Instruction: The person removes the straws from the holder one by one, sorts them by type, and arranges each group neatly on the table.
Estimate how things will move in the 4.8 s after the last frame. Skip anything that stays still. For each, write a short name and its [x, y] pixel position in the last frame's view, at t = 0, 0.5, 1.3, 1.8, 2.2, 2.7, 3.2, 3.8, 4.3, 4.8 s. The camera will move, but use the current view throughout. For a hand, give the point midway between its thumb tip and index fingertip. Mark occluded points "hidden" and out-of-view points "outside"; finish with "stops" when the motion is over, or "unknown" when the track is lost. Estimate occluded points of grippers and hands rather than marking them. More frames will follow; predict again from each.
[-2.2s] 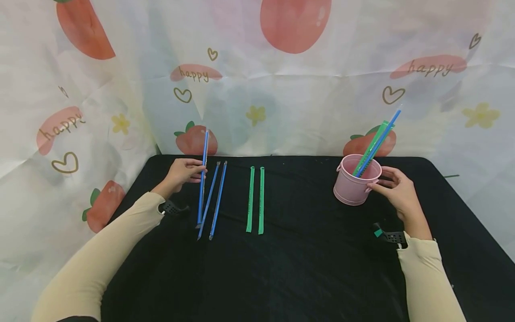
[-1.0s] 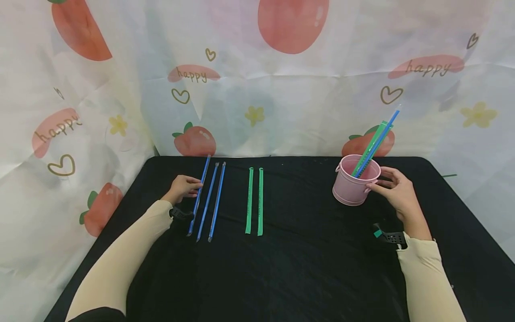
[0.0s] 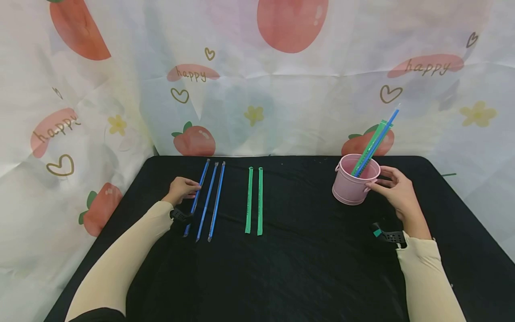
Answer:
left hand: [210, 186] [209, 187] [208, 186] [206, 180] [210, 171] [215, 163] [233, 150] [267, 141] [302, 134] [332, 133]

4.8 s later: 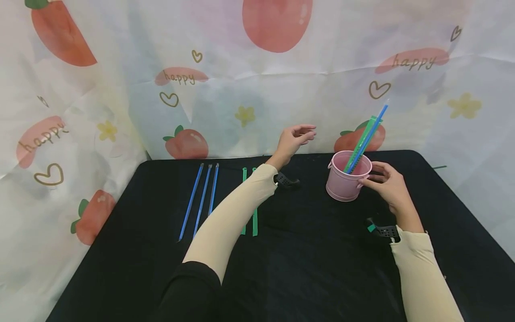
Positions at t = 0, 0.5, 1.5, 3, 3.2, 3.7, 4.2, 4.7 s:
green wrapped straw: [356, 150] [356, 150] [357, 152] [343, 149] [341, 149] [338, 141] [337, 123] [332, 108]
left hand: [323, 131] [345, 135] [370, 145] [355, 144] [353, 143] [351, 134] [350, 114] [345, 98]

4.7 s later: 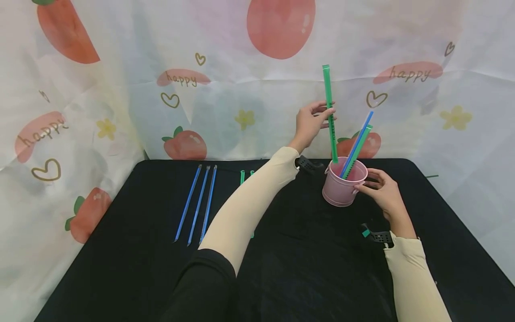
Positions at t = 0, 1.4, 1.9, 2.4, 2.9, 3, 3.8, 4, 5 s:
green wrapped straw: [331, 115] [281, 154] [269, 174] [264, 189] [263, 197] [264, 198] stops
left hand: [343, 106] [294, 144] [281, 162] [276, 177] [274, 186] [274, 187] [271, 191] stops

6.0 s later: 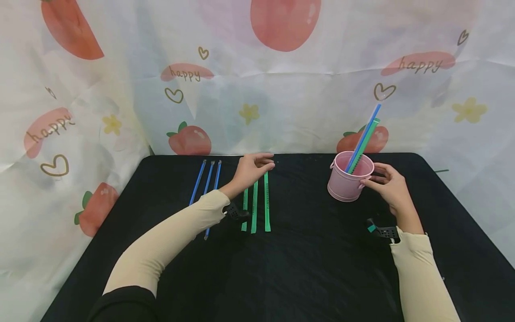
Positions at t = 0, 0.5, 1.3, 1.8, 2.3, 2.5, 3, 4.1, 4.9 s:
blue wrapped straw: [359, 145] [359, 145] [359, 145] [359, 145] [359, 145] [359, 145] [360, 146] [354, 140] [347, 120]
left hand: [283, 161] [293, 158] [327, 146] [347, 145] [359, 143] [363, 141] [370, 139] [368, 142] [360, 117]

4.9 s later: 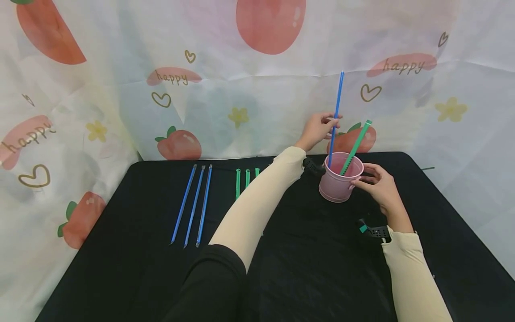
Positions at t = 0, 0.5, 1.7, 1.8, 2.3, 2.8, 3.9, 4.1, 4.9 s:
blue wrapped straw: [336, 121] [327, 106] [292, 137] [287, 143] [259, 154] [236, 163] [182, 175] [176, 179] [168, 190]
left hand: [349, 118] [340, 103] [306, 130] [301, 135] [273, 148] [248, 155] [194, 164] [188, 167] [182, 181]

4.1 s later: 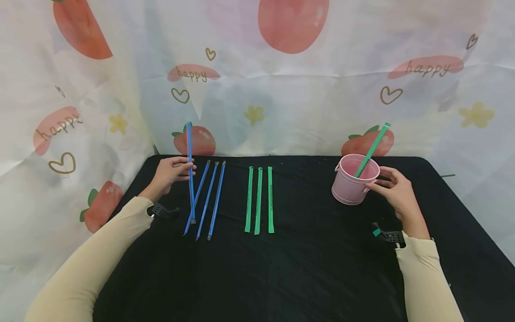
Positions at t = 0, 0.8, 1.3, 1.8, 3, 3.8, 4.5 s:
blue wrapped straw: [191, 173] [182, 184] [186, 190] [186, 192] stops
left hand: [203, 162] [196, 175] [199, 179] [199, 183] [199, 184] [197, 185] [193, 177]

